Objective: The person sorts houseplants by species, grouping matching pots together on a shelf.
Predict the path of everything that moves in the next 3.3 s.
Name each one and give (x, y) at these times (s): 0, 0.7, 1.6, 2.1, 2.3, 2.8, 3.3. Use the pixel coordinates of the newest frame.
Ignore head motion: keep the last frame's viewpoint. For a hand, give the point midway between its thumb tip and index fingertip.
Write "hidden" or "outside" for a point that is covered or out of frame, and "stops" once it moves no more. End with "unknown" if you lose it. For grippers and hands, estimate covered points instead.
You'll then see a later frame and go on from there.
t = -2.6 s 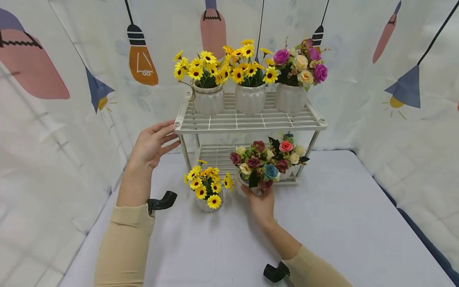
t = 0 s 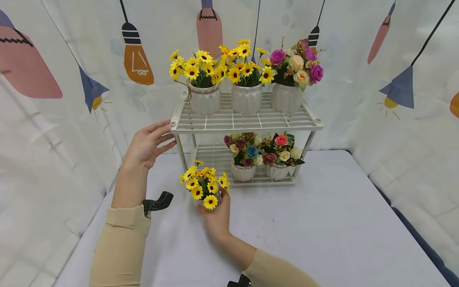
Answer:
white pot of yellow sunflowers: (205, 188) (206, 188) (211, 163) (211, 158) stops
right hand: (201, 197) (198, 195) (199, 170) (200, 164) (201, 163) (204, 171) (202, 198)

